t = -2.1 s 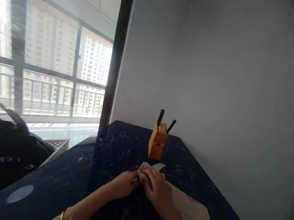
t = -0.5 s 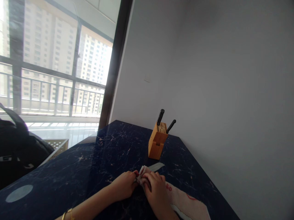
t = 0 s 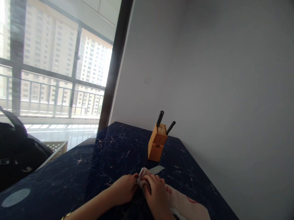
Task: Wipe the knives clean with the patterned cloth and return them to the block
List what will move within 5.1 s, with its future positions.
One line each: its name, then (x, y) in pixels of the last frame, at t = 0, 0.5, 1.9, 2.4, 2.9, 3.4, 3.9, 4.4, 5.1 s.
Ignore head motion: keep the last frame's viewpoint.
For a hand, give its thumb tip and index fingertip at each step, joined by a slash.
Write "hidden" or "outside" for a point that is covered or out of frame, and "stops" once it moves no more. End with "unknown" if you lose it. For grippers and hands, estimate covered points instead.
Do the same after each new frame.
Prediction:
right hand: (148, 184)/(142, 181) (151, 181)/(146, 177) (146, 184)/(142, 180) (150, 180)/(147, 174) (147, 180)/(143, 176) (151, 178)/(148, 172) (147, 182)/(143, 176) (147, 184)/(142, 180) (153, 178)/(149, 171)

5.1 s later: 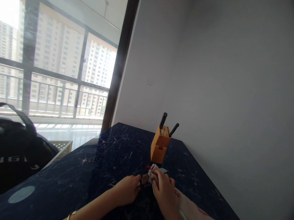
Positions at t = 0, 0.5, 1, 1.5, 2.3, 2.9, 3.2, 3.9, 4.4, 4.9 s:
large chef's knife with black and steel handle: (147, 178) (147, 177) (147, 177) (148, 176) (149, 177) (148, 177) (151, 165) (136, 166) (132, 165) (134, 164)
white cloth with red pattern: (185, 204) (184, 203) (192, 201) (181, 202) (182, 203) (194, 202) (194, 200) (187, 193) stops
left hand: (140, 187)/(141, 185) (140, 187)/(141, 185) (140, 186)/(141, 185) (140, 186)/(142, 186) (140, 186)/(141, 189) (140, 187)/(140, 185) (146, 176)/(141, 180) (140, 163)/(144, 180) (142, 167)/(145, 177) (139, 163)/(137, 176)
right hand: (156, 180)/(152, 173) (153, 182)/(149, 172) (169, 178)/(165, 170) (151, 188)/(145, 177) (151, 186)/(145, 181) (170, 174)/(167, 167) (173, 172)/(173, 165) (153, 182)/(146, 192) (150, 181)/(146, 184) (157, 177)/(154, 179)

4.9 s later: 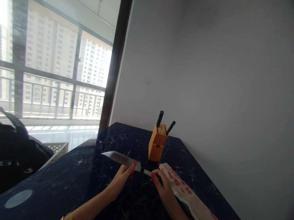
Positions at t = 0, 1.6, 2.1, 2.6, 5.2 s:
large chef's knife with black and steel handle: (130, 163) (133, 172) (133, 173) stops
white cloth with red pattern: (184, 190) (184, 197) (180, 196) (180, 196) (184, 199)
left hand: (135, 162)/(133, 175) (139, 171)/(139, 182) unknown
right hand: (154, 175)/(151, 177) (158, 175)/(154, 170) (152, 184)/(147, 177) (153, 180)/(149, 173) (156, 176)/(154, 170)

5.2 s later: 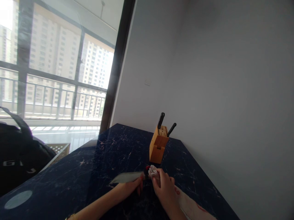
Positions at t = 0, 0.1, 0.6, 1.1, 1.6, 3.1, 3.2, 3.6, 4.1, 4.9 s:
large chef's knife with black and steel handle: (136, 176) (135, 176) (135, 177) (136, 177) (136, 179) (135, 175) (135, 176) (136, 173) (135, 172) (138, 165)
white cloth with red pattern: (185, 201) (185, 201) (183, 202) (183, 202) (183, 202) (184, 201) (186, 201) (193, 200) (186, 194) (187, 195)
left hand: (142, 173)/(142, 191) (142, 173)/(142, 191) (143, 174)/(143, 191) (143, 174)/(142, 192) (143, 178)/(144, 188) (143, 173)/(143, 189) (142, 173)/(144, 189) (141, 169)/(144, 185) (140, 167)/(143, 186) (137, 161)/(138, 157)
right hand: (157, 177)/(155, 172) (157, 177)/(155, 172) (152, 180)/(150, 175) (152, 181)/(151, 173) (154, 179)/(152, 172) (156, 182)/(151, 176) (159, 180)/(154, 176) (168, 176)/(163, 173) (152, 181)/(150, 177) (161, 175)/(159, 169)

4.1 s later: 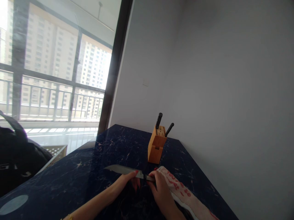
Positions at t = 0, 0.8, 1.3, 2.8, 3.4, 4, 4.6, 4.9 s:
large chef's knife with black and steel handle: (133, 172) (136, 166) (135, 167) (135, 170) (134, 171) (135, 172) (135, 171) (137, 173)
white cloth with red pattern: (183, 193) (185, 195) (188, 197) (182, 199) (180, 198) (180, 199) (181, 198) (187, 201)
left hand: (138, 168)/(141, 187) (134, 162)/(136, 157) (136, 164)/(136, 162) (139, 170)/(138, 169) (139, 170)/(139, 168) stops
right hand: (150, 182)/(149, 178) (159, 175)/(157, 169) (166, 176)/(163, 173) (153, 183)/(147, 175) (152, 183)/(147, 175) (153, 183)/(148, 175) (154, 183)/(148, 174) (158, 181)/(153, 173)

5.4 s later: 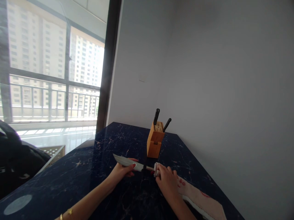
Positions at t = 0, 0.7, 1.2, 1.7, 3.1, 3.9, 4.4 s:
large chef's knife with black and steel handle: (137, 166) (143, 161) (178, 123) (177, 115) (167, 119) (163, 125) (162, 128)
white cloth with red pattern: (189, 193) (171, 186) stops
left hand: (137, 164)/(137, 161) (137, 164)/(141, 163) (138, 177)/(136, 181) stops
right hand: (161, 176)/(156, 170) (165, 159)/(160, 157) (191, 124)/(189, 122) (183, 107)/(186, 113) (168, 108)/(172, 112) (159, 116)/(164, 119) (165, 114)/(167, 117)

